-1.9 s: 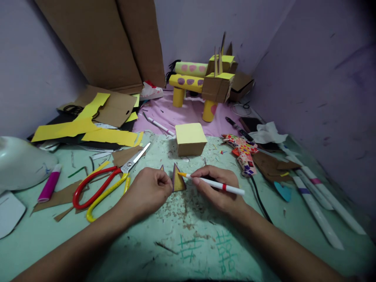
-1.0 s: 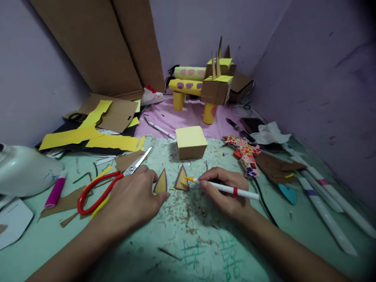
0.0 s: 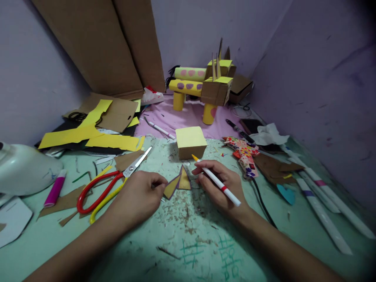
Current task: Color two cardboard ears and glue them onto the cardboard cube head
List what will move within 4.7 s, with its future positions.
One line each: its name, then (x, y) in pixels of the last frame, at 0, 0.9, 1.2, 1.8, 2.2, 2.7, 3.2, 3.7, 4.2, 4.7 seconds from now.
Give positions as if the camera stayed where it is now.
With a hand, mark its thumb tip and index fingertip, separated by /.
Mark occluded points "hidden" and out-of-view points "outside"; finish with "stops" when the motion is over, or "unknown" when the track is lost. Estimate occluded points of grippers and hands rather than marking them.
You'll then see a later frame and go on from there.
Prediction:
white marker with yellow tip and red band: (217, 182) (220, 189) (214, 187) (211, 193) (211, 192) (208, 195) (211, 193) (212, 189) (209, 195) (209, 197)
right hand: (200, 176)/(195, 166) (196, 182)/(191, 182) (194, 184)/(188, 182) (190, 191)/(184, 193) (191, 188)/(185, 188) (189, 196)/(182, 195) (190, 190)/(184, 191) (191, 187)/(185, 187) (189, 194)/(182, 195) (189, 194)/(183, 196)

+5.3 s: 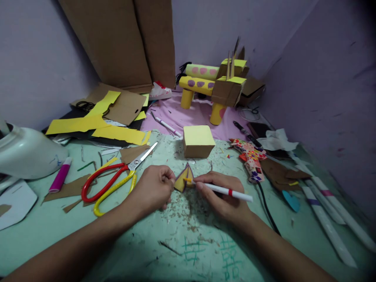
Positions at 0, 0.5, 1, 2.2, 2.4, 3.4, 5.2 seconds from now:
white marker with yellow tip and red band: (219, 190) (218, 189) (217, 190) (221, 184) (219, 190) (239, 182) (273, 194)
yellow triangular cardboard ear: (180, 182) (181, 182) (180, 182) (181, 181) (180, 182) (171, 160) (166, 156)
left hand: (172, 183)/(176, 184) (172, 182)/(176, 184) (173, 182)/(176, 184) (172, 182)/(176, 183) (172, 182)/(176, 184) (167, 165)/(163, 165) (227, 179)/(212, 198)
right hand: (198, 185)/(192, 185) (197, 184)/(191, 182) (196, 185)/(189, 183) (200, 178)/(195, 177) (198, 186)/(193, 188) (217, 174)/(209, 168) (226, 188)/(225, 186)

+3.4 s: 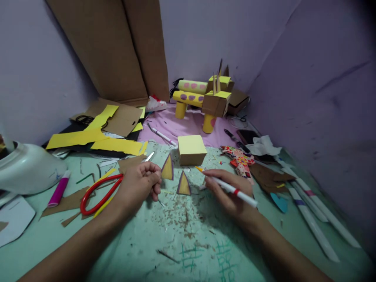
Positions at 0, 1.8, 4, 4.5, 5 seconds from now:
white marker with yellow tip and red band: (227, 187) (244, 198) (325, 186) (301, 167) (299, 171)
left hand: (163, 174)/(159, 174) (216, 185)/(205, 204) unknown
right hand: (209, 181)/(202, 175) (216, 193)/(214, 191) (322, 201)/(288, 169) (318, 189)/(285, 172) (273, 165)/(263, 171)

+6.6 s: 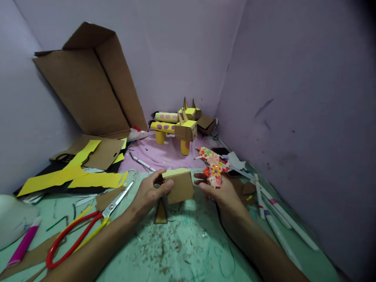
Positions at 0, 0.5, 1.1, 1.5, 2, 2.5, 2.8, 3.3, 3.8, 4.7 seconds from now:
cardboard cube with yellow top: (178, 185) (181, 184) (181, 187) (182, 187) (181, 187) (180, 186) (181, 185) (184, 188) (180, 183) (187, 192)
colorful patterned hot glue gun: (213, 164) (212, 170) (217, 166) (216, 160) (214, 164) (219, 160) (220, 158) (212, 172) (215, 165) (210, 159)
left hand: (173, 180)/(168, 170) (175, 197)/(165, 168) (173, 202)/(167, 170) (174, 203)/(168, 173) (175, 204)/(167, 172) (175, 206)/(167, 171) (162, 202)/(163, 168) (182, 202)/(174, 174) (179, 200)/(161, 173) (178, 206)/(170, 173)
right hand: (197, 184)/(200, 176) (193, 189)/(197, 179) (208, 176)/(205, 176) (209, 172)/(213, 186) (210, 176)/(211, 184) (214, 171)/(209, 167) (217, 170)/(210, 166) (210, 188)/(216, 197) (209, 179)/(205, 173) (206, 167)/(204, 159)

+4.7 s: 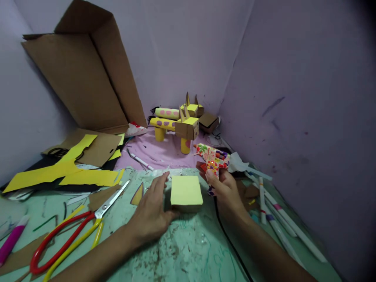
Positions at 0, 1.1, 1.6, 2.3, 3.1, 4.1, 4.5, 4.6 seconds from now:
cardboard cube with yellow top: (186, 193) (178, 182) (180, 185) (181, 186) (174, 183) (175, 188) stops
colorful patterned hot glue gun: (212, 159) (219, 164) (217, 164) (214, 165) (206, 175) (219, 167) stops
left hand: (176, 208)/(169, 173) (175, 199)/(163, 167) (175, 204)/(164, 168) (174, 200)/(157, 173) (181, 201)/(159, 169) (176, 204)/(161, 170) (176, 205)/(164, 172) (176, 205)/(167, 174)
right hand: (207, 168)/(205, 158) (215, 171)/(211, 166) (212, 173)/(209, 168) (209, 174)/(206, 169) (203, 184)/(196, 177) (215, 173)/(208, 174) stops

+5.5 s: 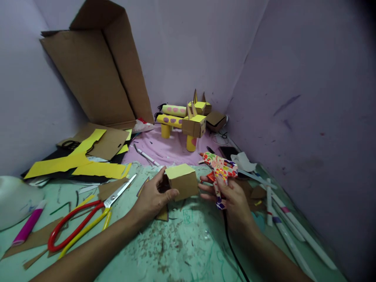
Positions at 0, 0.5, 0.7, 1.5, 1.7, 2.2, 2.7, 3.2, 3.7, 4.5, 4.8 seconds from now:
cardboard cube with yellow top: (182, 182) (183, 185) (186, 187) (186, 188) (185, 183) stops
colorful patterned hot glue gun: (220, 168) (223, 167) (230, 165) (228, 164) (230, 162) (224, 169) stops
left hand: (179, 189)/(170, 166) (182, 200)/(176, 171) (184, 207)/(180, 175) (188, 205)/(183, 176) (185, 201)/(181, 173) (179, 199)/(175, 171) (182, 197)/(177, 172) (184, 196)/(177, 172) (179, 197)/(175, 172) (178, 197)/(173, 171) (180, 203)/(177, 171)
right hand: (215, 175)/(210, 173) (218, 175)/(212, 173) (223, 171)/(217, 172) (222, 173)/(218, 171) (224, 175)/(222, 170) (225, 180)/(216, 179) (224, 181)/(217, 181) (224, 179)/(215, 177) (224, 180)/(215, 177) (224, 181)/(216, 180) (222, 179)/(215, 178)

